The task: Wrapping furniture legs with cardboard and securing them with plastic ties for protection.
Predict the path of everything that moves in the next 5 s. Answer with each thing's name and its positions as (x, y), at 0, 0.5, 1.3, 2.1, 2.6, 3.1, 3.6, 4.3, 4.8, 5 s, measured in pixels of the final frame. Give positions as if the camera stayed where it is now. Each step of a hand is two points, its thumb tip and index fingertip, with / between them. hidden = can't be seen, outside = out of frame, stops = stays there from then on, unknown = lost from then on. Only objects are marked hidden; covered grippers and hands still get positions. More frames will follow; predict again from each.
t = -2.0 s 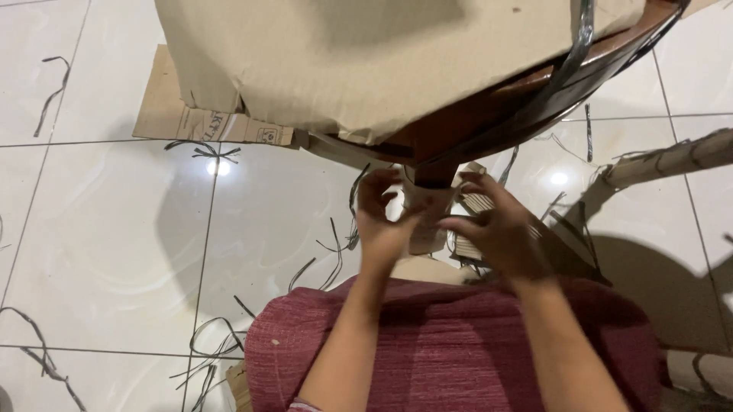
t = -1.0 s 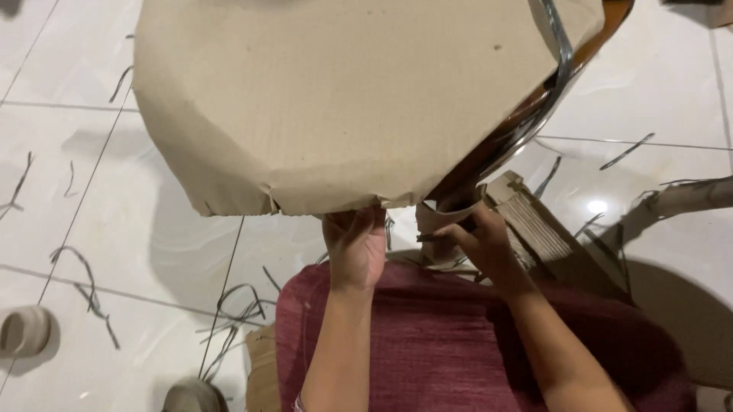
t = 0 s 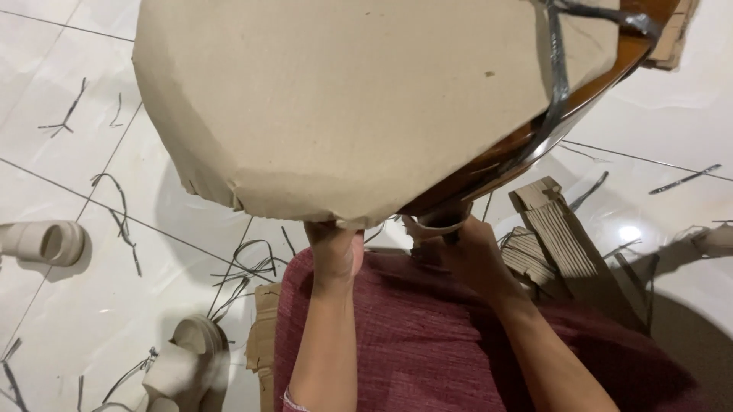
wooden chair covered with cardboard: (384, 97) (354, 87) (292, 144) stops
cardboard leg sleeve: (433, 238) (373, 251) (320, 284) (327, 262) (320, 260) (372, 244) (347, 245) stops
black plastic tie: hidden hidden (434, 263) (426, 213) (400, 223) (425, 215) (433, 211) (391, 224) (375, 229) (391, 239)
left hand: (362, 208)/(327, 174) (399, 243)/(364, 200) (390, 233)/(368, 219) (391, 232)/(368, 225) (394, 232)/(372, 220) (399, 204)/(396, 178) (386, 209)/(373, 181) (344, 217)/(351, 220) (380, 256)/(377, 260) (392, 269)/(388, 272)
right hand: (409, 230)/(434, 228) (382, 242)/(413, 214) (435, 251)/(434, 249) (428, 212)/(423, 208) (424, 229)/(424, 204) (419, 219)/(422, 220) (411, 223)/(424, 192) (407, 224)/(423, 220) (400, 222)/(417, 220) (400, 224)/(416, 222)

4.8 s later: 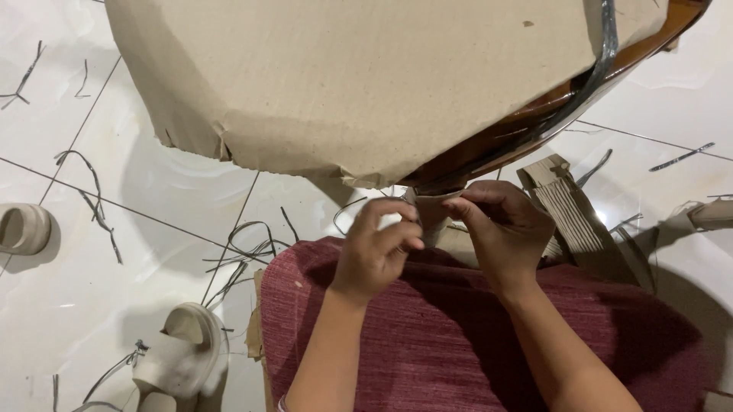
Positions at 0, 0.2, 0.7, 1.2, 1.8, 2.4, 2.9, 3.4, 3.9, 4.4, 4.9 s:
black plastic tie: (419, 204) (440, 215) (452, 223) (444, 231) (432, 232) (434, 222) (447, 222) (448, 206) (453, 209) (459, 203) (459, 215)
left hand: (424, 233)/(419, 238) (446, 246)/(437, 250) (447, 226)/(450, 221) (446, 220)/(457, 220) (434, 217)/(442, 214) (422, 225)/(413, 254) (406, 237)/(412, 244) (426, 221)/(442, 223) (450, 218)/(451, 211) (453, 219)/(455, 209) (461, 218)/(457, 206)
right hand: (448, 196)/(467, 194) (449, 198)/(467, 195) (449, 234)/(448, 238) (464, 233)/(455, 231) (467, 227)/(443, 227) (461, 220)/(448, 224) (471, 212)/(470, 228) (478, 177)/(495, 206) (477, 177)/(499, 209) (480, 204)/(506, 227) (463, 235)/(467, 235)

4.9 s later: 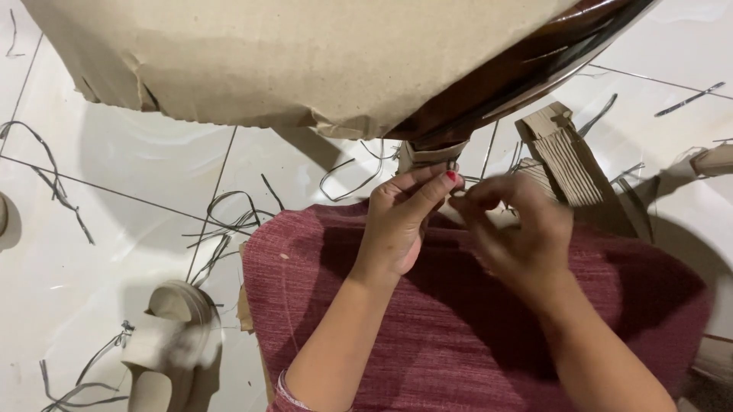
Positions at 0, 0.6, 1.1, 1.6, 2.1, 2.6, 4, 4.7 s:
left hand: (458, 178)/(452, 164) (463, 181)/(456, 167) (464, 182)/(457, 174) (456, 190)/(456, 177) (453, 188)/(453, 179) (456, 176)/(462, 169) (467, 183)/(466, 185) (458, 187)/(452, 184)
right hand: (459, 197)/(464, 197) (471, 177)/(471, 177) (479, 173)/(499, 167) (459, 178)/(505, 139) (455, 179)/(478, 157) (459, 170)/(488, 158) (470, 176)/(461, 185) (479, 168)/(465, 179)

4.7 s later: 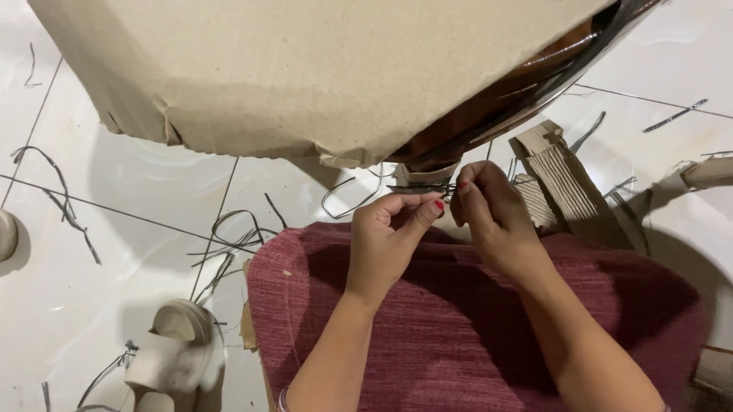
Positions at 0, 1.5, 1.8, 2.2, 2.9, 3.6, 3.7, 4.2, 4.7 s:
black plastic tie: (435, 189) (465, 135) stops
black plastic tie: hidden hidden hidden (463, 191) (462, 161) (460, 164) (460, 162) (407, 137) (406, 141)
left hand: (447, 201)/(442, 199) (436, 233)/(426, 230) (463, 280)/(466, 274) (460, 277)/(454, 280) (452, 187)/(424, 179) (460, 169)/(449, 143) (448, 172)/(446, 142) (389, 139)/(392, 121) (409, 162)/(413, 142)
right hand: (467, 183)/(454, 193) (487, 163)/(477, 176) (533, 196)/(534, 201) (475, 201)/(466, 191) (471, 165)/(464, 172) (477, 140)/(471, 141) (477, 141)/(472, 142) (475, 138)/(470, 146) (480, 119)/(470, 127)

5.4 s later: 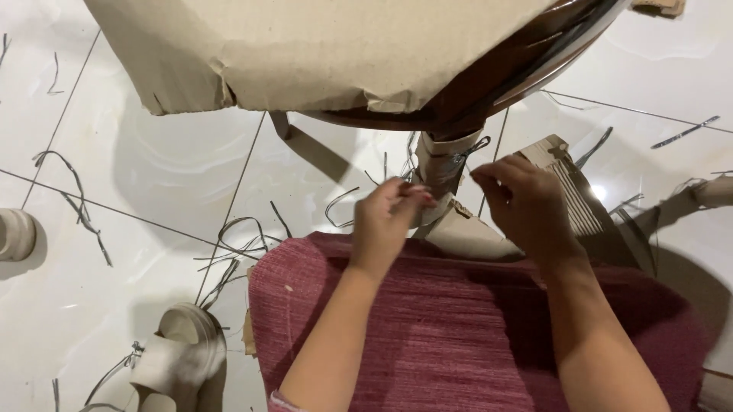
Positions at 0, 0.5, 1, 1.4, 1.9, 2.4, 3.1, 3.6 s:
black plastic tie: (441, 195) (464, 194) (457, 203) (447, 197) (451, 196) (440, 187) (467, 170) (466, 182)
left hand: (430, 195)/(430, 196) (456, 195)/(455, 202) (450, 198)/(447, 199) (444, 184)/(444, 177) (462, 205)/(460, 196) (412, 187)/(426, 200) (465, 189)/(471, 195) (462, 184)/(464, 178)
right hand: (477, 172)/(476, 176) (463, 213)/(456, 213) (464, 197)/(459, 195) (459, 193)/(448, 195) (460, 197)/(452, 202) (474, 173)/(465, 179) (478, 142)/(477, 152) (463, 189)/(473, 172)

